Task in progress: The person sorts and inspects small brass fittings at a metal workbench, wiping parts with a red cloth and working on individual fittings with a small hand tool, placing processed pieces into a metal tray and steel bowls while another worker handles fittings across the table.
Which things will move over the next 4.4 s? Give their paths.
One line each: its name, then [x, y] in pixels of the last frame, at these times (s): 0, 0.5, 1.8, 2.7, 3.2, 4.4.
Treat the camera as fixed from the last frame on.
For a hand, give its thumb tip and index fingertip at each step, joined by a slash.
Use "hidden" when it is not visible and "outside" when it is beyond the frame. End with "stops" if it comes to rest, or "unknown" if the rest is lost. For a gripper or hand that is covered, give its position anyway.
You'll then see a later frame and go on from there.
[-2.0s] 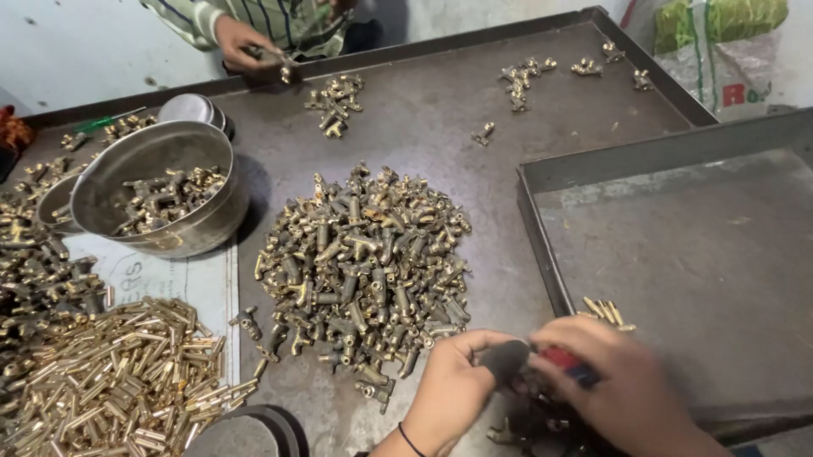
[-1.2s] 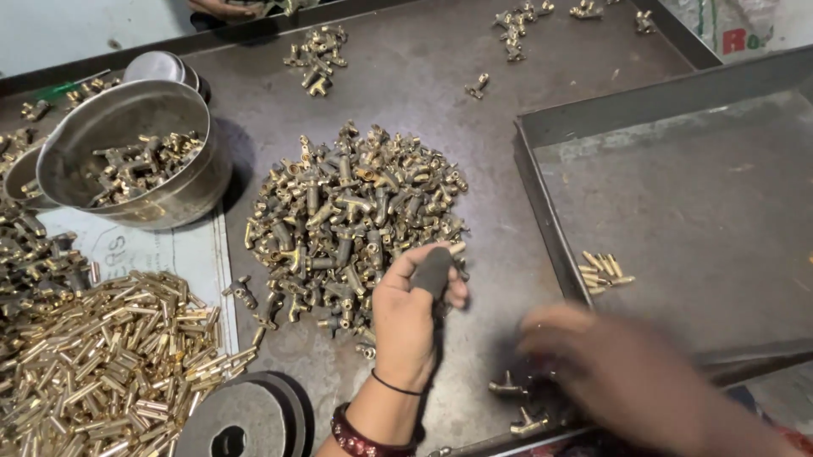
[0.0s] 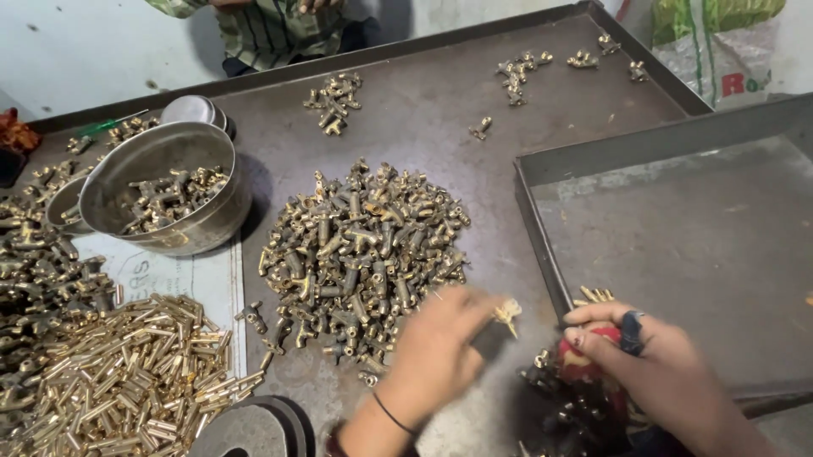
red patterned cloth: [589, 355] [617, 314] [536, 334] [574, 355] [606, 348] [600, 322]
left hand: [482, 336]/[502, 299] [369, 220]/[376, 184] [507, 331]/[527, 330] [530, 352]/[534, 311] [493, 378]/[498, 361] [336, 218]/[331, 204]
right hand: [583, 342]/[572, 330] [618, 307]/[605, 298] [541, 339]/[544, 316] [550, 378]/[544, 358] [583, 350]/[581, 334] [595, 319]/[591, 296]

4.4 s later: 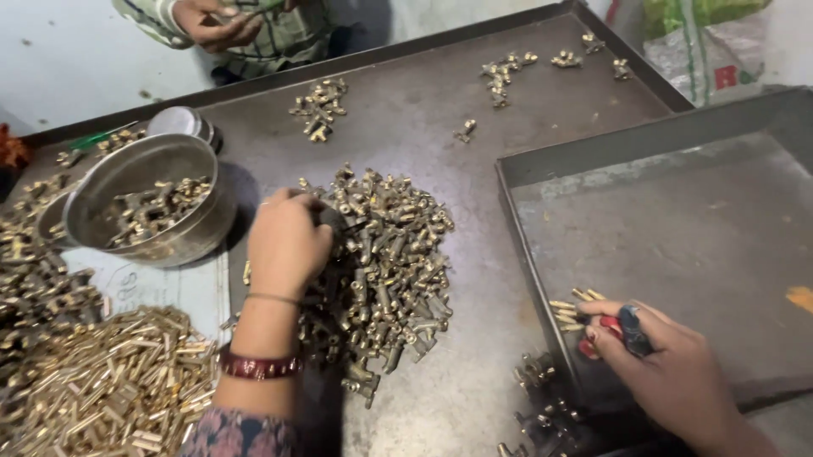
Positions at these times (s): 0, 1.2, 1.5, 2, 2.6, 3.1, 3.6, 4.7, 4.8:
red patterned cloth: [602, 335] [571, 338] [545, 333] [568, 351] [639, 309] [615, 334] [586, 359] hidden hidden
small brass pin: hidden [541, 324] [530, 321] [512, 315] [489, 308] [566, 329] hidden hidden hidden
left hand: [328, 227]/[324, 213] [527, 347]/[534, 322] [508, 331]/[524, 333] [516, 335]/[531, 336] [466, 303]/[484, 297] [516, 350]/[530, 308] [522, 355]/[535, 344] [400, 253]/[400, 227] [497, 361]/[530, 321]
right hand: [597, 332]/[592, 307] [558, 332]/[551, 325] [535, 347]/[535, 322] [553, 363]/[559, 330] [635, 317]/[622, 300] [589, 360]/[580, 338] [561, 365]/[557, 339] [609, 294]/[609, 277] [579, 275]/[595, 263]

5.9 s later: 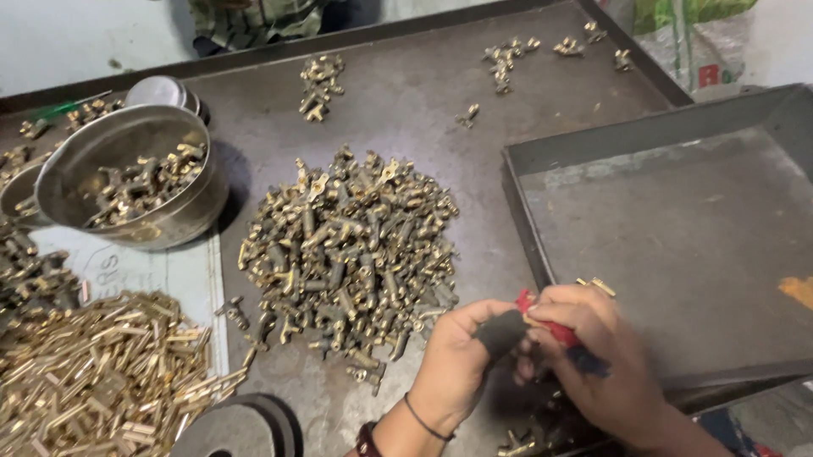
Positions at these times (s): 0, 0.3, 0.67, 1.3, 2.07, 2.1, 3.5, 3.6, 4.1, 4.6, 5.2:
red patterned cloth: [549, 325] [563, 320] [569, 323] [579, 330] [577, 331] [573, 332] [563, 333] [589, 316] [566, 327] [576, 341] [634, 333]
small brass pin: hidden [534, 313] [490, 270] hidden hidden hidden hidden hidden hidden hidden hidden
small brass pin: hidden hidden hidden hidden hidden hidden hidden [545, 328] hidden hidden [585, 323]
left hand: [513, 330]/[525, 321] [521, 335]/[526, 314] [470, 291]/[477, 266] [495, 345]/[521, 302] [356, 219]/[370, 171] [343, 208]/[353, 160] [527, 341]/[537, 329] [527, 331]/[540, 324] [519, 325]/[533, 326] [530, 328]/[538, 289] [506, 399]/[526, 387]
right hand: [539, 332]/[542, 310] [560, 314]/[553, 311] [535, 376]/[520, 360] [568, 303]/[558, 311] [566, 319]/[557, 308] [564, 319]/[556, 311] [548, 343]/[546, 316] [559, 326]/[564, 299] [549, 335]/[546, 325] [557, 350]/[537, 316] [607, 329]/[595, 316]

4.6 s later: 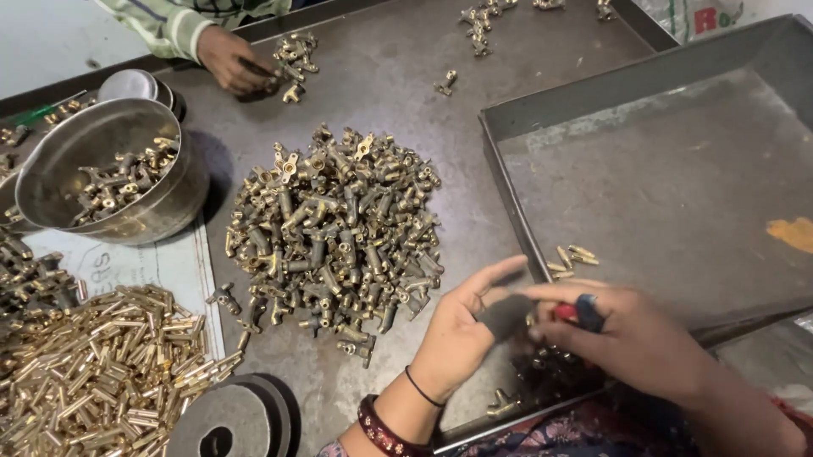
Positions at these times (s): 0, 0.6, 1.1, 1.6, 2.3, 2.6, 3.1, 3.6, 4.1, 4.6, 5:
red patterned cloth: [568, 312] [629, 300] [592, 324] [608, 291] hidden hidden hidden [591, 277] [544, 286] [566, 334] [615, 306]
brass valve fitting: hidden hidden [538, 322] [514, 303] [276, 153] hidden hidden hidden hidden hidden hidden
small brass pin: hidden hidden hidden hidden hidden hidden hidden [529, 277] [523, 288] [553, 290] [575, 293]
left hand: [517, 303]/[526, 262] [501, 374]/[521, 361] [497, 335]/[522, 320] [483, 319]/[499, 306] [296, 168]/[290, 157] [484, 275]/[488, 256] [526, 323]/[538, 305] [514, 295]/[520, 270] [507, 291]/[516, 293] [522, 334]/[528, 287] [503, 417]/[514, 397]
right hand: [548, 323]/[527, 290] [601, 298]/[589, 286] [562, 333]/[559, 309] [586, 314]/[576, 274] [590, 284]/[599, 265] [608, 247]/[611, 249] [581, 259]/[586, 249] [568, 264]/[563, 252] [541, 294]/[537, 287] [546, 349]/[529, 333] [604, 291]/[592, 272]

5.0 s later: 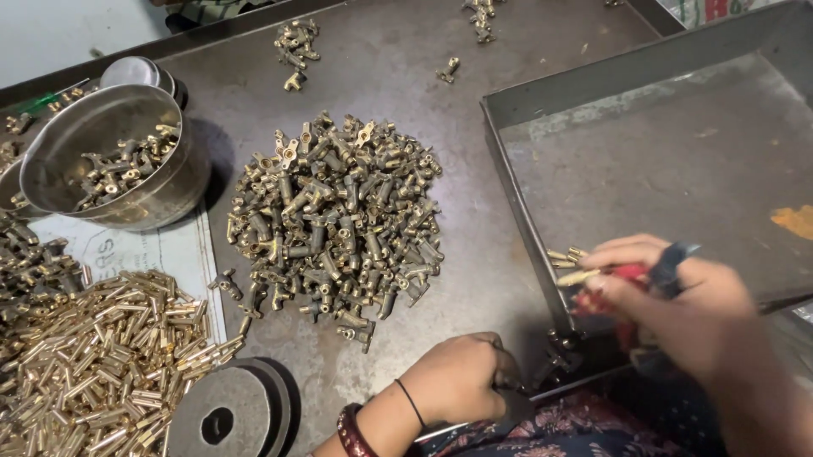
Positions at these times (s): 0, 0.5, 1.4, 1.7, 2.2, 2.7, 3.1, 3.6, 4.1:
red patterned cloth: [616, 292] [570, 338] [603, 266] [632, 259] [641, 259] [586, 310] [586, 318] [589, 353] [624, 324]
brass valve fitting: hidden [515, 343] [288, 138] hidden hidden hidden hidden hidden hidden
left hand: [499, 401]/[511, 382] [511, 364]/[516, 337] [292, 168]/[285, 145] [512, 235]/[529, 207] [573, 236]/[570, 236] [553, 326]/[571, 309] [540, 348]/[551, 331] [546, 346]/[554, 293] [526, 375]/[518, 359]
right hand: [605, 277]/[593, 258] [543, 351]/[536, 330] [606, 260]/[619, 239] [631, 253]/[634, 225] [642, 252]/[639, 225] [587, 312]/[598, 290] [580, 325]/[579, 316] [575, 369]/[556, 347] [624, 314]/[611, 297]

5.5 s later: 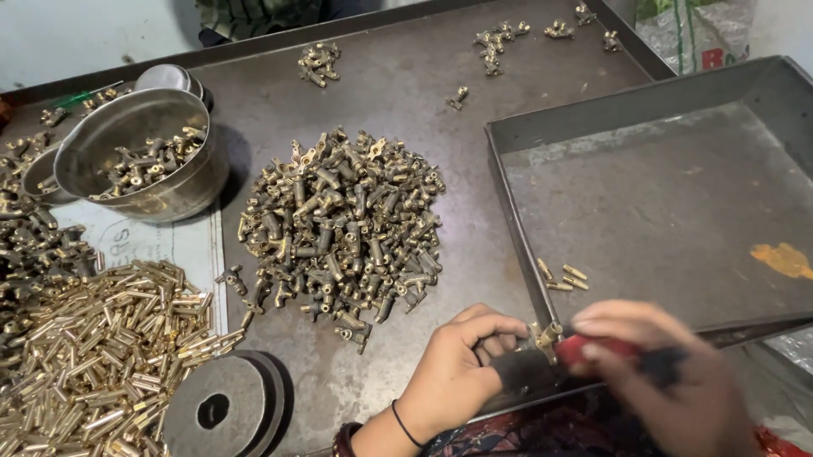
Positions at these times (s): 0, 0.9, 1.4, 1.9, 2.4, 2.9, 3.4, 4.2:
red patterned cloth: [592, 352] [612, 313] [614, 315] [616, 315] [613, 318] [558, 346] [644, 342] hidden
brass valve fitting: [544, 338] [325, 176] hidden hidden hidden hidden hidden hidden
small brass pin: hidden hidden hidden hidden [578, 283] [534, 283] [491, 283] [495, 289]
left hand: [519, 369]/[528, 339] [316, 209]/[309, 181] [511, 250]/[522, 207] [562, 261]/[560, 261] [565, 285]/[567, 247] [527, 335]/[530, 335] [465, 287]/[471, 289] [474, 312]/[486, 286]
right hand: [596, 352]/[587, 330] [622, 309]/[625, 283] [613, 316]/[619, 293] [613, 320]/[615, 294] [617, 304]/[615, 285] [557, 349]/[563, 322] [657, 334]/[647, 308] [581, 404]/[600, 393]

